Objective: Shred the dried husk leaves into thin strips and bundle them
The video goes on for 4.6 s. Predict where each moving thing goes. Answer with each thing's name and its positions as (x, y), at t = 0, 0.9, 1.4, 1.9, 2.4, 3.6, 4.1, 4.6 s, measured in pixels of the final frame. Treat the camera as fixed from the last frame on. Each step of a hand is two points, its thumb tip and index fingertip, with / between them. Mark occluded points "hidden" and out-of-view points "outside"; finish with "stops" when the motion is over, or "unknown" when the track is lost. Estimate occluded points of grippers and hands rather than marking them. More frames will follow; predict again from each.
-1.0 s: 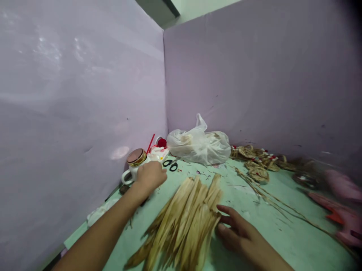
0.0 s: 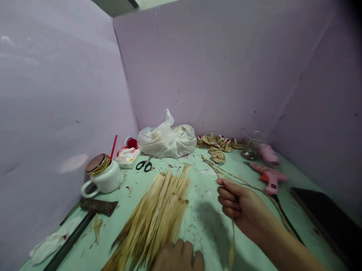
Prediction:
pile of dried husk leaves: (155, 220) (135, 193) stops
black-handled scissors: (146, 164) (146, 164) (146, 159) (148, 157) (177, 192) (153, 180) (162, 192) (174, 213)
bunch of dried husk leaves: hidden hidden hidden hidden hidden (171, 206) (210, 214) (221, 219)
thin husk strip: (232, 237) (206, 188) (206, 188) (206, 188) (206, 188) hidden hidden hidden
left hand: (193, 266)/(195, 269) (139, 164)/(140, 163) (144, 158)/(145, 154) (121, 160)/(128, 158) (160, 194)/(167, 200) (155, 177)/(158, 177) (168, 193)/(169, 194) (173, 226)/(175, 224)
right hand: (218, 182)/(221, 186) (208, 189)/(206, 181) (175, 192)/(175, 194) (167, 190)/(168, 194) (181, 171)/(172, 180) (184, 187)/(186, 187) (195, 187)/(194, 190) (197, 194)/(199, 197)

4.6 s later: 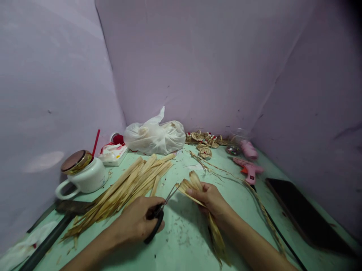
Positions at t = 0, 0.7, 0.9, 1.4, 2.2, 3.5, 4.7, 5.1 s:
black-handled scissors: (161, 209) (163, 210) (163, 210) (166, 211) (162, 210) (151, 192) (165, 210) (165, 211)
bunch of dried husk leaves: (207, 211) (205, 215) (205, 215) (205, 216) (194, 221) (213, 207) (206, 213) (203, 218)
left hand: (160, 222)/(162, 219) (167, 222)/(169, 225) (167, 224)/(170, 227) (170, 229)/(172, 217) (164, 225)/(165, 224) (149, 202)/(153, 193) (168, 221)/(171, 212) (168, 227)/(172, 213)
right hand: (184, 189)/(186, 191) (179, 196)/(188, 200) (181, 197)/(190, 200) (179, 202)/(183, 202) (177, 194)/(186, 209) (191, 196)/(201, 196) (189, 184)/(191, 185) (181, 191)/(185, 194)

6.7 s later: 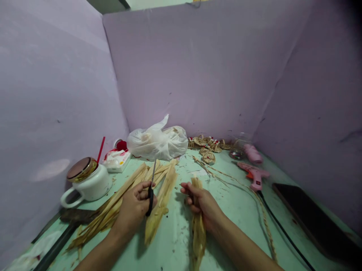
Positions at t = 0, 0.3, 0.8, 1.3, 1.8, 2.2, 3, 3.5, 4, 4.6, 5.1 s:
black-handled scissors: (151, 190) (149, 195) (150, 196) (148, 194) (148, 192) (156, 195) (140, 196) (135, 184) (133, 190) (149, 198) (146, 191)
bunch of dried husk leaves: (198, 223) (198, 224) (199, 228) (199, 217) (207, 223) (193, 237) (192, 241) (198, 222) (187, 246) (198, 223) (204, 207)
wide dried husk leaf: (161, 202) (165, 205) (168, 209) (174, 197) (187, 225) (174, 234) (163, 233) (156, 221) (159, 226) (173, 199) (174, 196)
left hand: (159, 197)/(154, 185) (159, 202)/(152, 187) (162, 205)/(154, 189) (159, 200)/(149, 186) (160, 198)/(152, 185) (167, 205)/(158, 187) (145, 216)/(148, 212) (139, 198)/(135, 194) (140, 201)/(146, 194) (163, 201)/(161, 188) (157, 195)/(154, 182)
right hand: (187, 181)/(183, 184) (190, 183)/(188, 187) (183, 185)/(182, 190) (189, 187)/(199, 189) (183, 195)/(190, 190) (167, 213)/(173, 209) (175, 202)/(177, 212) (184, 193)/(195, 188) (175, 227)/(164, 231) (181, 200)/(184, 187) (193, 186)/(199, 180)

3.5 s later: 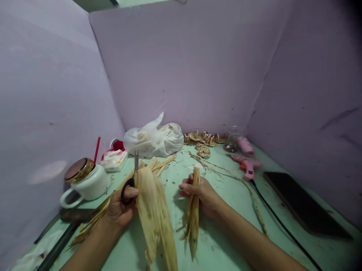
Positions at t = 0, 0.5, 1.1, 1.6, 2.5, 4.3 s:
black-handled scissors: (133, 181) (131, 185) (147, 192) (144, 186) (154, 190) (165, 160)
bunch of dried husk leaves: (194, 211) (183, 232) (193, 212) (199, 197) (198, 196) (202, 202)
wide dried husk leaf: (155, 213) (157, 217) (170, 192) (171, 189) (177, 188) hidden
left hand: (138, 193)/(133, 190) (138, 196)/(144, 189) (161, 194)/(158, 183) (155, 189)/(152, 178) (165, 204)/(158, 183) (167, 167)/(165, 158)
right hand: (180, 185)/(191, 181) (172, 216)/(162, 221) (177, 192)/(180, 180) (189, 179)/(195, 173) (191, 169)/(186, 168) (195, 170)/(191, 169)

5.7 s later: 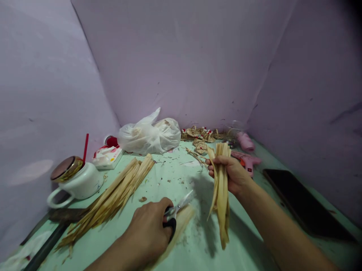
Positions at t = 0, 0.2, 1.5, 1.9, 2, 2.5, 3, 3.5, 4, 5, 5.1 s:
pile of dried husk leaves: (113, 197) (113, 197) (132, 202) (117, 198) stops
black-handled scissors: (173, 212) (170, 207) (162, 196) (126, 164) (125, 161) (121, 165) (117, 168) stops
bunch of dried husk leaves: (221, 190) (220, 193) (196, 201) (195, 201) (196, 201) (196, 201) (188, 210) (173, 219) (169, 217) (169, 227) (169, 227)
long narrow husk leaf: (177, 229) (172, 223) (165, 186) (147, 210) (147, 210) (147, 210) hidden hidden hidden hidden hidden
left hand: (165, 226)/(172, 212) (167, 215)/(172, 205) (159, 214)/(163, 194) (126, 170)/(123, 158) (125, 164)/(123, 158) (131, 163)/(128, 159) (172, 213)/(175, 220) (183, 213)/(184, 197) (169, 208)/(179, 189) (181, 208)/(186, 199) (183, 208)/(186, 200)
right hand: (211, 163)/(210, 160) (207, 165)/(208, 162) (184, 177)/(184, 182) (185, 176)/(185, 181) (184, 176)/(185, 181) (183, 180)/(183, 185) (175, 182)/(172, 185) (175, 173)/(162, 186) (179, 190)/(183, 196) (177, 200)/(179, 199) (175, 204)/(179, 201)

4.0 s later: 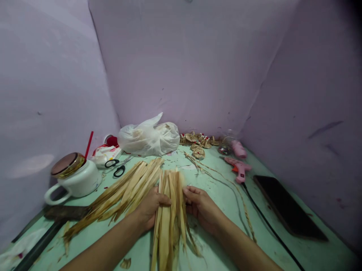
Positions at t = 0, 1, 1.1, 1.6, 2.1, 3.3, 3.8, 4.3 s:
bunch of dried husk leaves: (170, 215) (171, 223) (171, 223) (169, 212) (165, 207) (157, 196) (146, 184) (143, 181)
left hand: (171, 206)/(179, 189) (184, 205)/(186, 198) (185, 205)/(186, 199) (179, 189)/(176, 185) (177, 186)/(174, 188) (166, 174)/(163, 174) (153, 165)/(150, 163) (152, 162)/(148, 159)
right hand: (181, 189)/(184, 196) (179, 198)/(180, 198) (177, 201)/(180, 200) (174, 203)/(178, 212) (173, 203)/(176, 215) (177, 200)/(172, 200) (175, 209)/(183, 228) (193, 184)/(190, 186)

